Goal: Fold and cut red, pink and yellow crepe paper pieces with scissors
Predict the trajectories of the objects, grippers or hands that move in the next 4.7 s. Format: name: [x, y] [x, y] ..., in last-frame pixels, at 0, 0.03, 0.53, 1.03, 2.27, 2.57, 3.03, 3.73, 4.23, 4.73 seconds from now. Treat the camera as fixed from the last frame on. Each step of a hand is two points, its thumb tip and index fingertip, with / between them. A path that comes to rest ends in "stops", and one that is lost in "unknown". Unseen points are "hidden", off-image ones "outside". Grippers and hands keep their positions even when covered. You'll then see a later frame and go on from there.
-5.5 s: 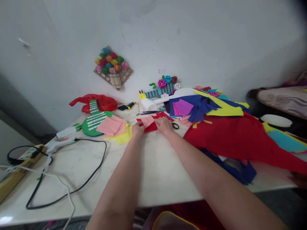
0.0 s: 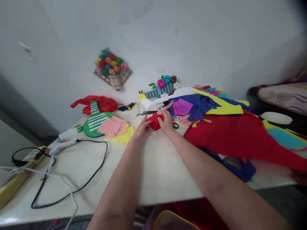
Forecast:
pink crepe paper piece: [164, 109] [165, 109] [148, 117] [146, 118] [128, 112] [125, 112] [125, 114] [120, 119] [119, 118] [115, 115]
yellow crepe paper piece: [126, 136] [126, 136] [126, 136] [126, 136] [133, 135] [132, 135] [131, 136] [131, 137] [134, 135] [136, 130]
left hand: [151, 121]/[146, 116] [151, 121]/[147, 116] [139, 116]/[146, 117] [143, 119]/[140, 114] [128, 117]/[125, 117] [126, 118]/[124, 117] [125, 119]/[123, 118] [122, 122]/[121, 121] [121, 121]/[120, 120] [117, 119]/[116, 117]
right hand: [159, 118]/[158, 111] [159, 118]/[159, 110] [153, 119]/[149, 119] [154, 120]/[153, 118] [132, 129]/[135, 124] [135, 129]/[135, 128] [133, 132]/[136, 129] [133, 133]/[136, 132] [136, 126]/[136, 127] [140, 123]/[137, 121]

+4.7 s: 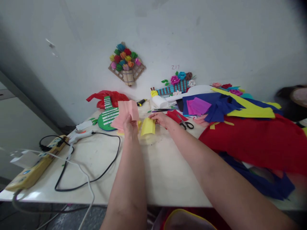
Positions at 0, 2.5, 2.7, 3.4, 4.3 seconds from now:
pink crepe paper piece: [128, 110] [152, 120] [147, 121] [152, 122] [152, 122]
red crepe paper pieces: [175, 116] [170, 115] [173, 115] [174, 109] [180, 104]
yellow crepe paper piece: [148, 127] [133, 122] stops
left hand: [130, 114]/[129, 113] [152, 123]/[147, 114] [160, 124]/[161, 117] [173, 114]/[176, 114] [171, 115]/[172, 115]
right hand: [152, 120]/[149, 118] [173, 120]/[177, 116] [180, 119]/[178, 116] [174, 116]/[174, 111] [172, 109]/[169, 111]

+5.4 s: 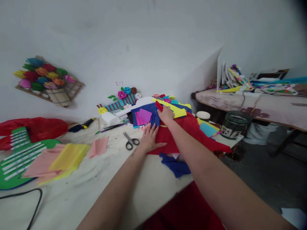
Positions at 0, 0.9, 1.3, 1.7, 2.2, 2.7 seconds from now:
red crepe paper pieces: [159, 106] [162, 105] [146, 103] [142, 109] [142, 108] [131, 113]
magenta crepe paper pieces: [143, 117] [143, 117] [142, 117] [142, 118] [139, 114] [129, 116]
left hand: [165, 144]/[158, 127] [158, 125]/[157, 128] [141, 120]/[137, 121] [139, 122]/[139, 123] [138, 115]/[137, 118] [136, 111]/[137, 113]
right hand: [158, 109]/[162, 108] [165, 109]/[165, 107] [147, 107]/[150, 107] [147, 113]/[146, 113] [139, 114]/[139, 112] unknown

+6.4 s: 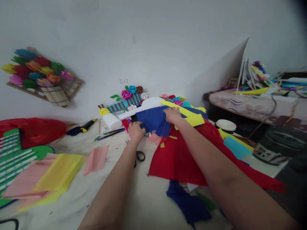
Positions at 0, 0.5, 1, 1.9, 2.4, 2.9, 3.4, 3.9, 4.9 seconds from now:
long yellow felt piece: [189, 116] [189, 116] [189, 116] [189, 116] [189, 116] [182, 114] [185, 114] [180, 116] [180, 110]
left hand: [144, 129]/[144, 124] [147, 130]/[147, 127] [157, 127]/[149, 116] [151, 121]/[151, 120] [153, 120]/[151, 122] [164, 124]/[168, 113] [169, 125]/[170, 120] [171, 128]/[170, 122] [179, 129]/[173, 124]
right hand: [166, 116]/[163, 112] [168, 112]/[167, 111] [164, 102]/[161, 105] [174, 110]/[173, 109] [168, 113]/[165, 110] [182, 117]/[182, 116] [185, 111]/[182, 111] [181, 118]/[180, 115] [186, 110]/[184, 103]

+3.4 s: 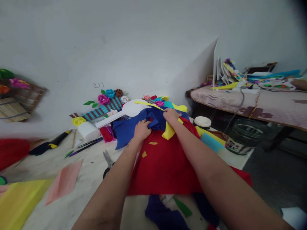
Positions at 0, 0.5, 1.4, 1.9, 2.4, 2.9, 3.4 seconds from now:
dark blue felt piece: [132, 127] [131, 129] [131, 133] [138, 136] stops
long yellow felt piece: [166, 116] [161, 118] [159, 112] [150, 112] [145, 113] [146, 115] [144, 117]
left hand: [150, 129]/[152, 123] [152, 131]/[152, 125] [159, 131]/[154, 127] [144, 116]/[147, 112] [136, 114]/[139, 112] [130, 114]/[133, 107] [134, 102]/[136, 101]
right hand: [165, 112]/[163, 112] [163, 119]/[162, 116] [165, 112]/[164, 104] [153, 116]/[146, 105] unknown

